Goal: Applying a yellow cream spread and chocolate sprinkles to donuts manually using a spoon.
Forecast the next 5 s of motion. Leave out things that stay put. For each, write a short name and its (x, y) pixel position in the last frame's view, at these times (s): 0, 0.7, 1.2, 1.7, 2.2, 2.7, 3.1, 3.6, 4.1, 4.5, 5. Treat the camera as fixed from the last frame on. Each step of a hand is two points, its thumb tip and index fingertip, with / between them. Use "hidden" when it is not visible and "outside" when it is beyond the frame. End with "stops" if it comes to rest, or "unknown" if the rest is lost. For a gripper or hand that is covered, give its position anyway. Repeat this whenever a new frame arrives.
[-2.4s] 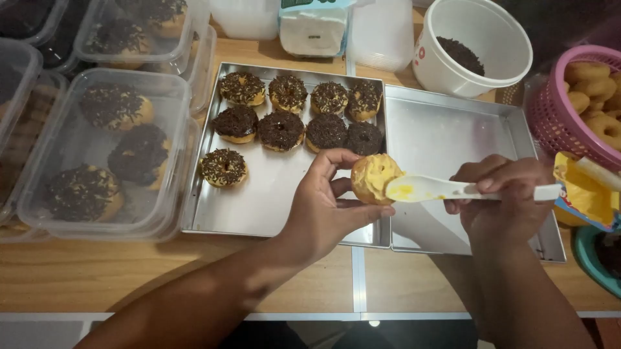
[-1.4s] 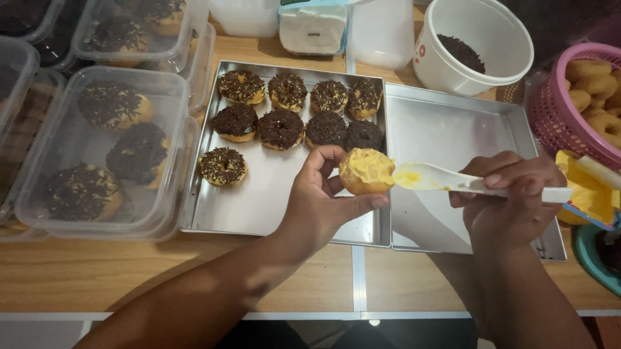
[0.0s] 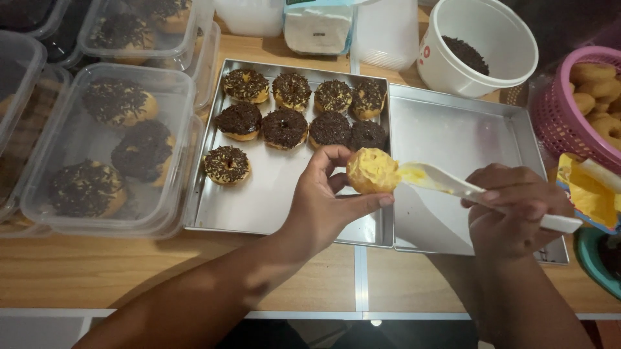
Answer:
small donut with yellow cream: (373, 171) (375, 161) (375, 160) (382, 167) (373, 175) (398, 186) (401, 192) (403, 200) (408, 208) (411, 211) (414, 214)
white plastic spoon: (482, 196) (485, 185) (473, 181) (438, 190) (464, 184) (472, 178) (467, 184) (491, 183) (508, 181) (515, 175) (505, 158)
left hand: (386, 200)/(355, 162) (379, 193)/(364, 144) (363, 176)/(375, 156) (363, 195)/(390, 167) (345, 196)/(388, 165) (390, 215)/(394, 164) (391, 223)/(398, 167) (391, 230)/(403, 171) (394, 239)/(410, 178) (393, 242)/(411, 180) (396, 245)/(414, 183)
right hand: (534, 202)/(489, 198) (541, 202)/(502, 189) (506, 213)/(480, 179) (457, 195)/(446, 190) (491, 188)/(474, 188) (550, 156)/(514, 167) (502, 144)/(477, 173) (530, 145)/(509, 172) (566, 144)/(522, 171) (590, 146)/(543, 162) (572, 131)/(535, 145)

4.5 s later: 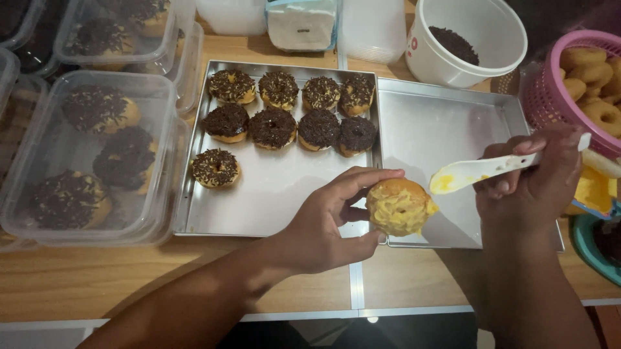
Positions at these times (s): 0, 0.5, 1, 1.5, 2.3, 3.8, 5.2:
small donut with yellow cream: (399, 207) (402, 209) (388, 187) (385, 178) (381, 178) (367, 163) (361, 156)
white plastic spoon: (503, 165) (493, 148) (503, 128) (490, 146) (454, 173) (466, 147) (458, 157)
left hand: (382, 238)/(398, 175) (385, 241)/(400, 179) (383, 221)/(379, 163) (381, 213)/(376, 156) (377, 213)/(377, 157) (369, 195)/(356, 146) (362, 192)/(353, 143)
right hand: (576, 133)/(530, 151) (558, 118)/(522, 134) (562, 112)/(531, 151) (536, 122)/(516, 139) (491, 153)/(472, 164) (526, 115)/(482, 130) (504, 160)/(485, 160)

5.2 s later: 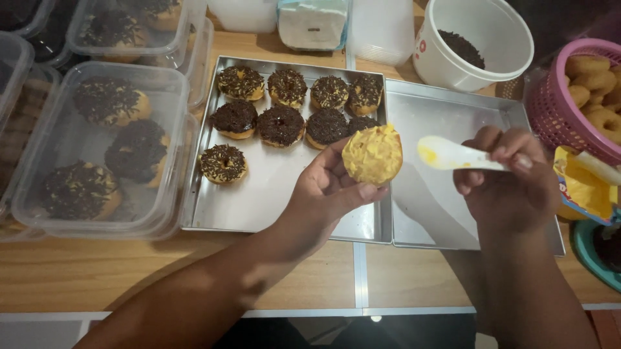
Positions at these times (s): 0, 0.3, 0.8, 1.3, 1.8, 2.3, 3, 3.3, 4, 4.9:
small donut with yellow cream: (373, 155) (369, 152) (373, 157) (373, 157) (386, 172) (383, 167) (380, 169) (377, 168) (378, 171) (392, 166)
white plastic spoon: (469, 159) (484, 148) (485, 146) (470, 163) (502, 171) (496, 199) (471, 189) (469, 202) (483, 185) (500, 197)
left hand: (373, 191)/(364, 143) (370, 186)/(359, 141) (376, 189)/(360, 145) (377, 190)/(358, 144) (390, 207)/(373, 153) (388, 201)/(370, 148) (386, 200)/(369, 151) (384, 202)/(367, 155) (388, 201)/(366, 156) (384, 197)/(379, 142)
right hand: (514, 163)/(496, 162) (555, 131)/(503, 148) (547, 140)/(515, 141) (494, 175)/(484, 170) (538, 170)/(513, 167) (528, 203)/(504, 199) (495, 205)/(471, 188) (500, 220)/(464, 199) (527, 195)/(484, 179) (547, 205)/(506, 195)

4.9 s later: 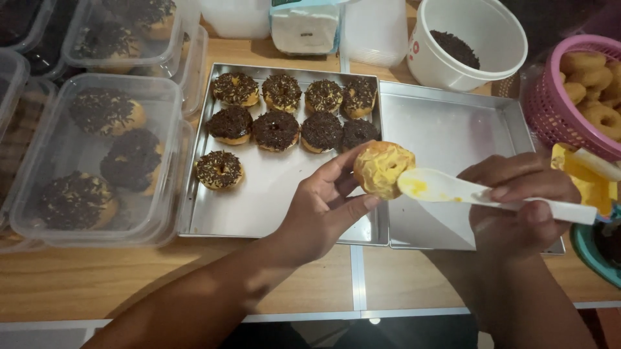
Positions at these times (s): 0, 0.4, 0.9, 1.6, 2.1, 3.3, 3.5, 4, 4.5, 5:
small donut with yellow cream: (383, 169) (389, 176) (390, 184) (387, 181) (385, 174) (381, 180) (384, 187) (394, 204) (403, 224) (467, 218)
white plastic spoon: (491, 197) (484, 202) (480, 189) (486, 182) (496, 196) outside outside (620, 227) outside outside
left hand: (375, 199)/(370, 145) (384, 211)/(378, 153) (385, 213)/(382, 161) (383, 214)/(371, 163) (379, 204)/(370, 154) (375, 212)/(366, 159) (382, 220)/(372, 159) (387, 241)/(377, 184) (391, 256)/(389, 196) (407, 296)/(407, 182)
right hand: (537, 204)/(497, 195) (527, 209)/(488, 203) (514, 193)/(487, 188) (540, 196)/(490, 180) (557, 199)/(502, 191) outside outside (601, 212)/(603, 204) (452, 273)/(453, 241) (480, 234)/(468, 188)

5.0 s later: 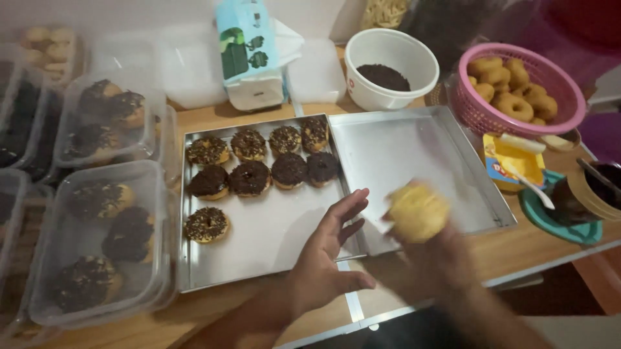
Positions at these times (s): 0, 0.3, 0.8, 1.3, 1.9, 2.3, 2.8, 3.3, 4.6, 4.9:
small donut with yellow cream: (418, 212) (418, 43) (369, 66) (375, 72) (383, 79) (382, 79) (381, 79) (393, 57) (385, 46) (292, 162)
left hand: (371, 285)/(358, 195) (377, 315)/(381, 238) (356, 304)/(384, 248) (340, 294)/(381, 244) (357, 291)/(376, 237) (359, 288)/(376, 233) (360, 286)/(376, 233) (362, 288)/(381, 238) (375, 303)/(398, 279) (381, 314)/(400, 308)
right hand: (429, 223)/(415, 188) (419, 41)/(425, 34) (367, 70)/(379, 55) (362, 67)/(363, 70) (376, 80)/(384, 72) (372, 76)/(376, 72) (377, 82)/(388, 82) (396, 47)/(392, 54) (413, 60)/(383, 41) (323, 170)/(303, 138)

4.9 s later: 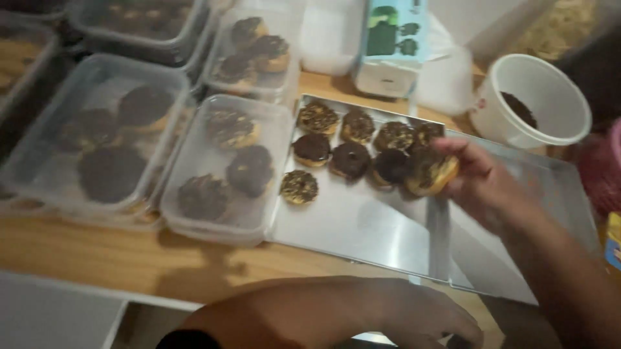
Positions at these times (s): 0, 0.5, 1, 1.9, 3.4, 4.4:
small donut with yellow cream: (431, 170) (333, 209) (339, 209) (334, 201) (334, 201) (333, 209)
right hand: (446, 188)/(436, 149) (343, 231)/(339, 197) (347, 231)/(363, 201) (354, 230)/(374, 186) (359, 228)/(367, 213) (339, 237)/(352, 198)

